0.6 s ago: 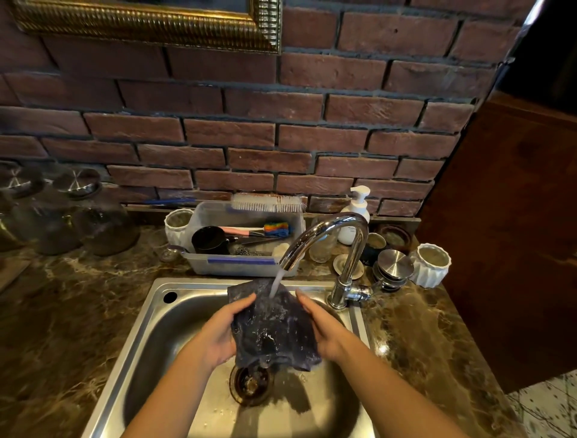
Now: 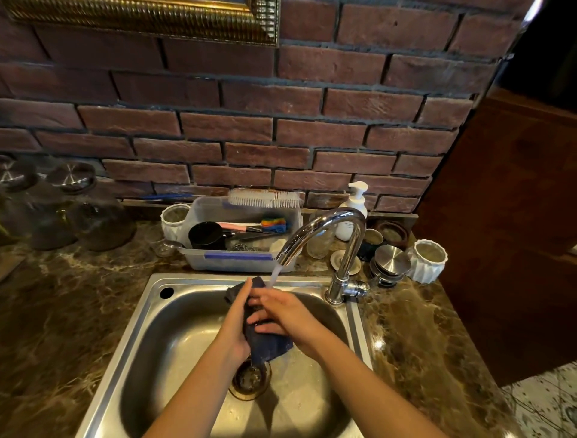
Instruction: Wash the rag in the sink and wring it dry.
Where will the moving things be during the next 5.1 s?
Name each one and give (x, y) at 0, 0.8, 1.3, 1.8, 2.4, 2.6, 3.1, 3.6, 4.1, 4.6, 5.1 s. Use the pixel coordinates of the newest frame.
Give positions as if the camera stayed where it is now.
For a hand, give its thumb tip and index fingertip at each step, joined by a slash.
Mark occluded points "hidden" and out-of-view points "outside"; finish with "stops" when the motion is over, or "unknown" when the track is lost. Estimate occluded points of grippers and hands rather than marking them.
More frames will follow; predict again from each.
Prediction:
dark gray rag: (261, 336) (277, 315) (252, 327) (280, 304) (274, 313) (268, 319) (272, 321) (279, 317) (281, 336) (265, 341) (262, 325)
left hand: (257, 282)/(271, 295) (262, 301)/(279, 314) (252, 293)/(273, 303) (280, 304)/(266, 270) (286, 343)/(285, 301) (263, 313)/(251, 295) (274, 313)/(271, 301) (275, 299)/(278, 300) (295, 304)/(304, 322) (281, 360)/(285, 364) (253, 323)/(259, 307)
right hand: (260, 297)/(247, 290) (266, 324)/(266, 304) (251, 311)/(248, 285) (273, 293)/(266, 292) (273, 298)/(267, 297) (271, 301)/(266, 295) (332, 290)/(336, 281) (360, 283)/(375, 274) (281, 329)/(291, 284) (288, 318)/(280, 306) (257, 345)/(266, 347)

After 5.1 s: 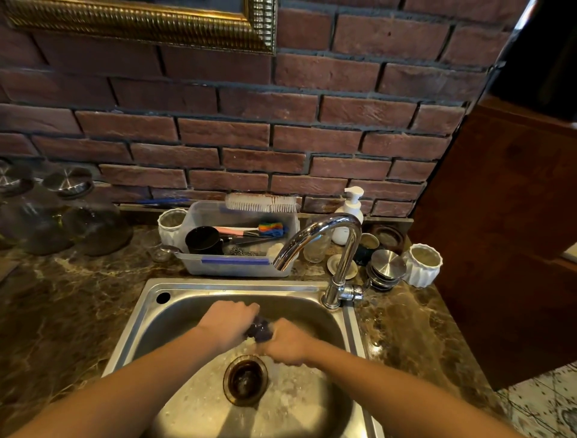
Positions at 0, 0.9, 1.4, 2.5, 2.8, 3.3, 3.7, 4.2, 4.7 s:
dark gray rag: (259, 330) (260, 326) (284, 335) (296, 407) outside outside outside outside outside
left hand: (250, 328)/(256, 311) (265, 302)/(256, 308) (284, 360)/(278, 332) (282, 396)/(291, 383) (279, 415)/(290, 401) outside outside outside outside
right hand: (254, 350)/(262, 352) (242, 328)/(257, 340) (290, 338)/(292, 337) (309, 376)/(296, 364) outside/(275, 403) outside outside outside outside

